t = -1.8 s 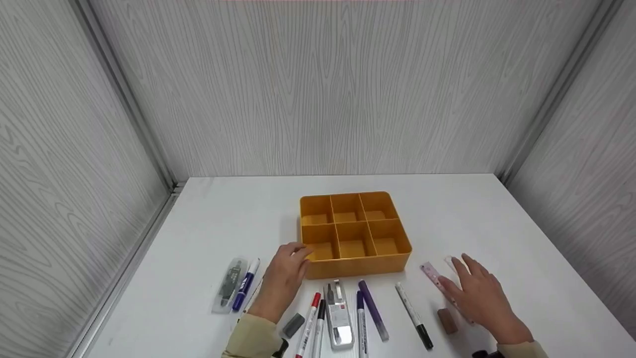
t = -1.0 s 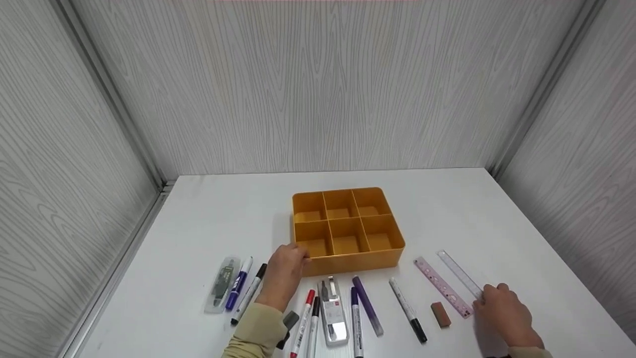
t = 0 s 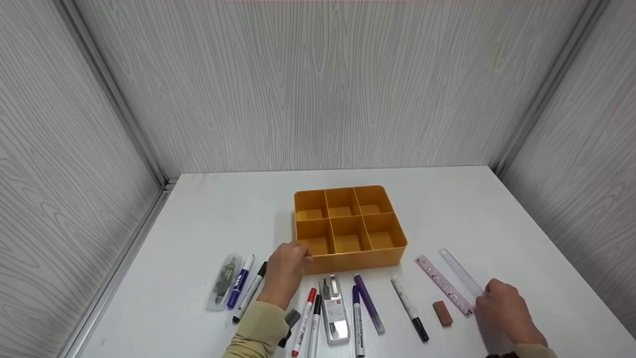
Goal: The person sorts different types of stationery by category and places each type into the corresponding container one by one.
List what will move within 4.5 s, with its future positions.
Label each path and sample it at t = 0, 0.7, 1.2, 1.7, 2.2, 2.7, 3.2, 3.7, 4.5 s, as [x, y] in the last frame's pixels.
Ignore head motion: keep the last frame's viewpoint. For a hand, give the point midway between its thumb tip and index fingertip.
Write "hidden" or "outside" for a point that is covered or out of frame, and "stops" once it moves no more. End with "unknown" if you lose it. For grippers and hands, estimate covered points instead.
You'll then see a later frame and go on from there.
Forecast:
clear plastic ruler: [462, 273] [459, 254] [432, 237] [399, 238] [387, 242] [381, 243] stops
right hand: [479, 294] [472, 272] [449, 253] [418, 248] [397, 249] [386, 250] [375, 250] [374, 243] [450, 263]

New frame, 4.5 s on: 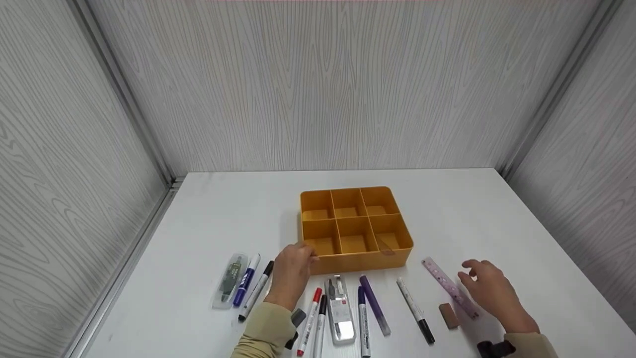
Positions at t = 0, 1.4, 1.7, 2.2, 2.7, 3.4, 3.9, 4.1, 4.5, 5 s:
pink patterned ruler: [450, 287] [449, 282] [450, 280] [451, 263] [439, 242] [408, 242] [398, 244] [395, 243] [391, 242] [386, 239]
right hand: [457, 266] [463, 299] [463, 296] [463, 280] [446, 255] [416, 249] [404, 247] [401, 247] [394, 244] [394, 242]

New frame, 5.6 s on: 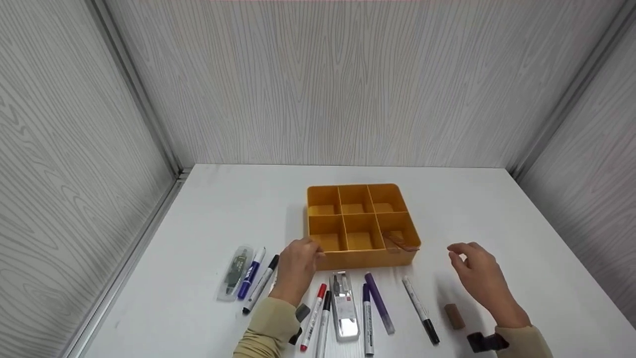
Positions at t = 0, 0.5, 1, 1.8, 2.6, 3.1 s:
brown eraser: [454, 316] [454, 316] [454, 314] [456, 294] [405, 237] [368, 237]
right hand: [442, 248] [446, 292] [439, 311] [439, 286] [396, 234] [357, 231]

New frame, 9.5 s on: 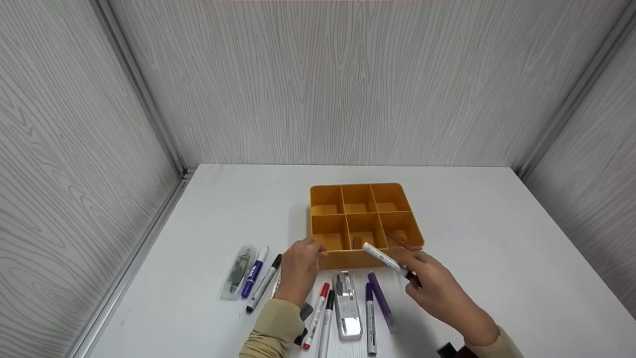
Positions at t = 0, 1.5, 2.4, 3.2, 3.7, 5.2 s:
white marker with black cap: [391, 264] [339, 239] stops
right hand: [400, 268] [339, 244] [331, 244] [354, 242] [379, 275] [394, 307]

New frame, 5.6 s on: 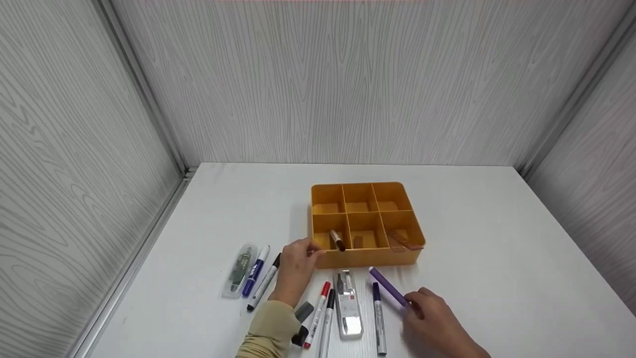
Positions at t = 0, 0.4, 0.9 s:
purple pen with translucent cap: [392, 289] [386, 273] [355, 246]
right hand: [399, 301] [395, 285] [361, 251]

